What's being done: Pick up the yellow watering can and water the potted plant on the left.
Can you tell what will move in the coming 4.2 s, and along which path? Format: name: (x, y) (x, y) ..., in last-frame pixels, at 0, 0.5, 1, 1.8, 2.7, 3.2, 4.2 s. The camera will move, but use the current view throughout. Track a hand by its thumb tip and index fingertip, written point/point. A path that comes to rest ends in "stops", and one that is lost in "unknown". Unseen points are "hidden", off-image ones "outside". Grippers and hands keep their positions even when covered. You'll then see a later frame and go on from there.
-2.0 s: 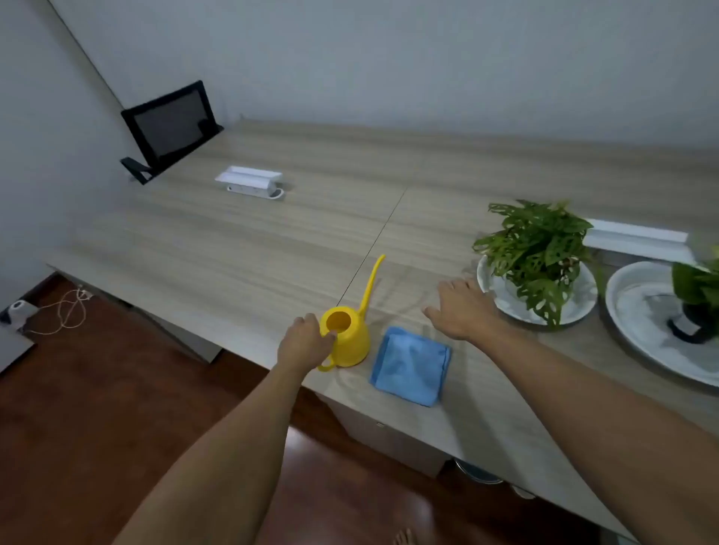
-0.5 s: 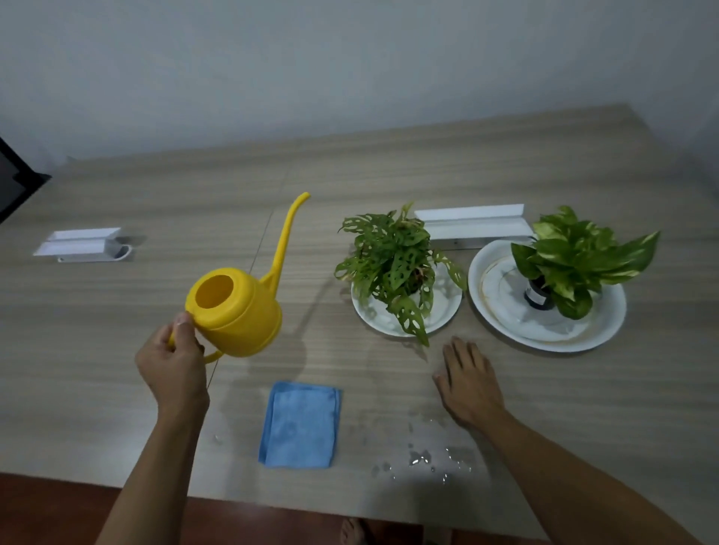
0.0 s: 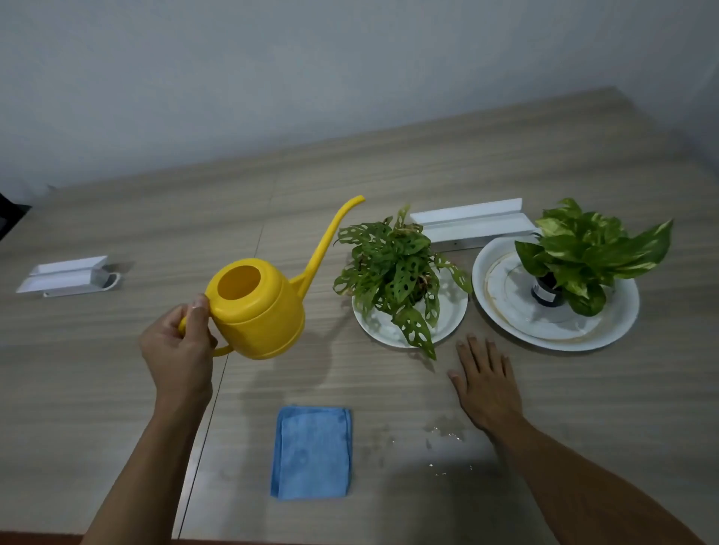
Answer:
yellow watering can: (258, 309) (257, 301) (265, 298) (254, 295) (252, 282) (249, 278) (238, 281)
left hand: (199, 297)/(210, 330) (206, 277)/(212, 307) (220, 265)/(218, 301) (211, 258)/(203, 296) (214, 236)/(205, 275) (212, 233)/(204, 269) (203, 233)/(191, 274)

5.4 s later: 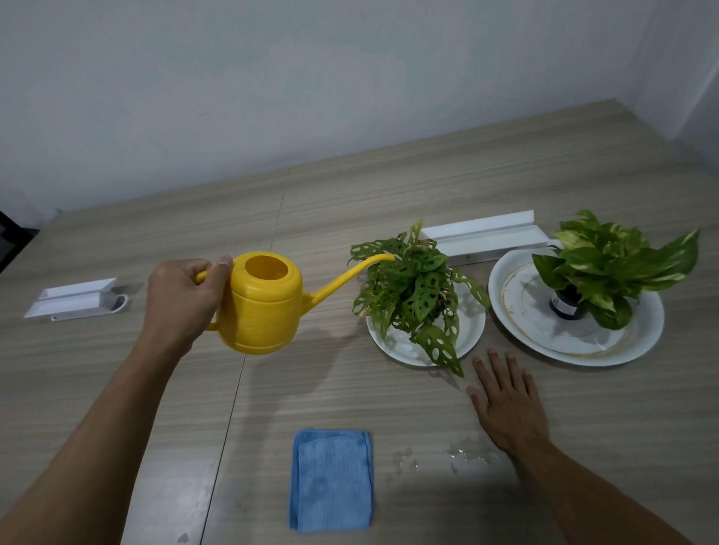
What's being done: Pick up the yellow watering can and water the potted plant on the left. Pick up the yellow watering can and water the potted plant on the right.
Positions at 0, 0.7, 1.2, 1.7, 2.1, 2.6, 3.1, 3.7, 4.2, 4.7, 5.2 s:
yellow watering can: (263, 302) (254, 301) (265, 304) (267, 292) (261, 303) (279, 291) (262, 294) (271, 293) (272, 309) (338, 322) (462, 289)
left hand: (227, 253)/(213, 293) (218, 254)/(204, 295) (229, 255)/(216, 296) (233, 245)/(220, 286) (229, 254)/(213, 296) (246, 242)/(229, 286) (230, 245)/(216, 287) (239, 243)/(223, 284) (237, 259)/(221, 305) (288, 286)/(288, 323) (426, 234)/(403, 278)
right hand: (475, 385)/(482, 360) (475, 386)/(482, 358) (475, 385)/(482, 360) (475, 384)/(482, 357) (475, 385)/(482, 361) (474, 385)/(481, 358) (474, 385)/(481, 359) (475, 384)/(482, 359) (476, 387)/(481, 360) (529, 408)/(526, 399) (646, 407)/(650, 378)

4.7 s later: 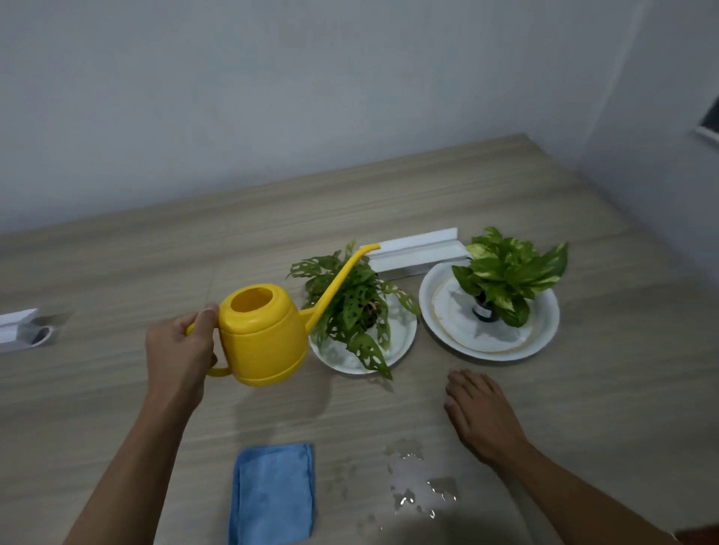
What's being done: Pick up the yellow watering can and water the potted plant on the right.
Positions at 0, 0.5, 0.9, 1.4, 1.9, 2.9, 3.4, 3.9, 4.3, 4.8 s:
yellow watering can: (265, 334) (372, 296) (402, 283) (419, 274) (413, 282) (417, 283) (433, 278) (421, 282) (424, 281) (421, 287)
left hand: (213, 301)/(215, 338) (336, 249)/(321, 289) (379, 230)/(359, 271) (396, 223)/(388, 261) (392, 228)/(369, 272) (398, 228)/(374, 270) (408, 225)/(393, 270) (402, 226)/(378, 269) (406, 224)/(382, 262) (397, 229)/(378, 274)
right hand: (450, 402)/(449, 395) (542, 390)/(546, 366) (550, 376)/(548, 355) (547, 382)/(544, 362) (548, 382)/(544, 360) (549, 382)/(544, 359) (550, 382)/(547, 354) (559, 391)/(554, 361) stops

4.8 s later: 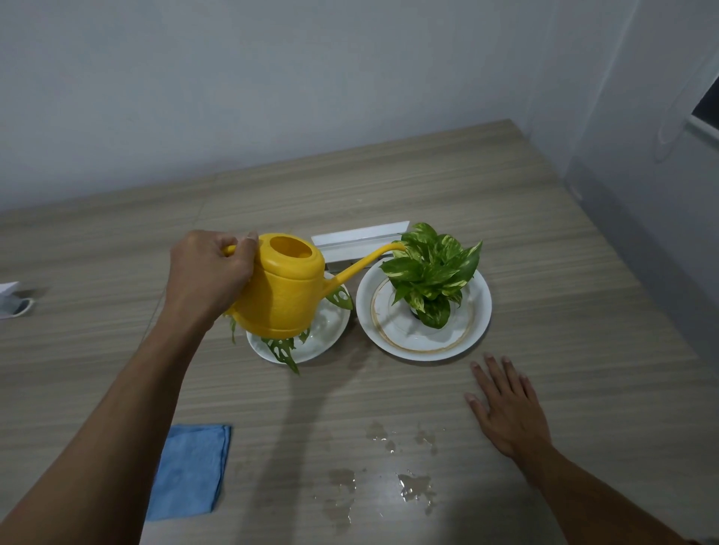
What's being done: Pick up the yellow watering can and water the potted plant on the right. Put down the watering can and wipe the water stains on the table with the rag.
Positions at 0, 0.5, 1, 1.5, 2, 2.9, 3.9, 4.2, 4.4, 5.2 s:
yellow watering can: (282, 287) (288, 278) (290, 277) (287, 276) (292, 268) (291, 270) (299, 260) (299, 269) (299, 300) (90, 438)
left hand: (253, 228)/(236, 271) (262, 217)/(248, 259) (266, 212)/(245, 259) (265, 210)/(245, 256) (270, 200)/(252, 247) (273, 202)/(258, 243) (288, 190)/(266, 230) (281, 203)/(256, 247) (263, 250)/(256, 291) (8, 458)/(15, 486)
right hand: (472, 395)/(477, 366) (473, 394)/(478, 365) (474, 394)/(479, 364) (474, 394)/(480, 364) (474, 394)/(479, 364) (473, 395)/(478, 365) (473, 393)/(478, 367) (473, 391)/(479, 365) (472, 395)/(478, 365) (320, 409)/(328, 395)

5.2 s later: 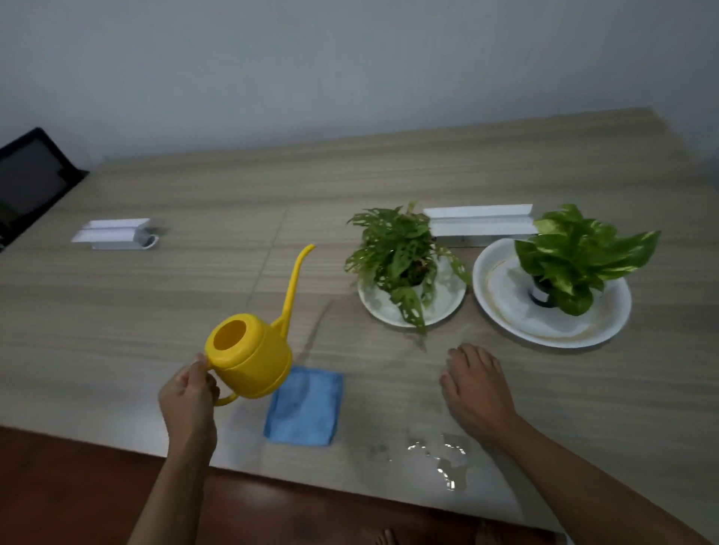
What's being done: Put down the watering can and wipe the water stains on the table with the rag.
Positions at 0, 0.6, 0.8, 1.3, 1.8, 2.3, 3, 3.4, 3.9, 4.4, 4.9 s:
yellow watering can: (250, 356) (224, 382) stops
folded blue rag: (306, 407) (306, 407) (306, 407) (308, 405) (307, 413) (323, 433) (336, 388) (365, 396) (380, 400) (393, 395) (396, 410)
left hand: (203, 357)/(211, 381) (183, 393)/(198, 412) (182, 396)/(196, 409) (325, 405)/(326, 373) (336, 420)/(328, 383) (353, 441)/(346, 399) (363, 397)/(356, 363) (395, 404)/(387, 369) (412, 407)/(401, 371) (427, 404)/(416, 368) (431, 412)/(416, 376)
right hand: (448, 373)/(452, 362) (375, 373)/(387, 349) (373, 373)/(386, 347) (382, 365)/(394, 340) (384, 367)/(397, 343) (420, 372)/(430, 347) (424, 376)/(435, 350) (426, 379)/(436, 356) (478, 381)/(482, 354) (479, 386)/(484, 359) (499, 389)/(499, 364)

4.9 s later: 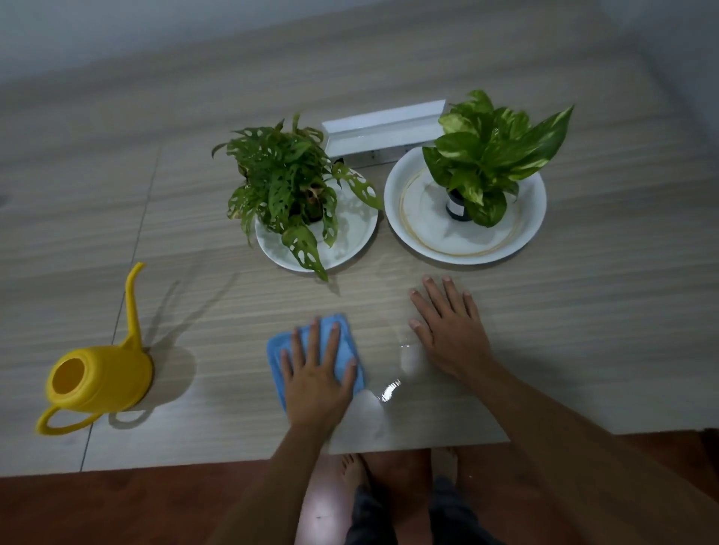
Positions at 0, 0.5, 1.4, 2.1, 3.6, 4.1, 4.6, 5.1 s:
folded blue rag: (316, 363) (321, 383) (340, 381) (391, 350) (424, 373) (481, 378) (528, 376) (545, 351)
left hand: (350, 359)/(330, 324) (356, 378)/(334, 344) (374, 373)/(352, 339) (427, 358)/(414, 318) (459, 364)/(430, 331) (519, 376)/(492, 336) (574, 378)/(550, 333) (590, 354)/(570, 311)
right hand: (416, 321)/(417, 293) (446, 324)/(448, 293) (446, 325)/(448, 294) (496, 310)/(500, 279) (553, 303)/(552, 275) (554, 303)/(553, 272) (585, 292)/(580, 264) (586, 293)/(578, 266)

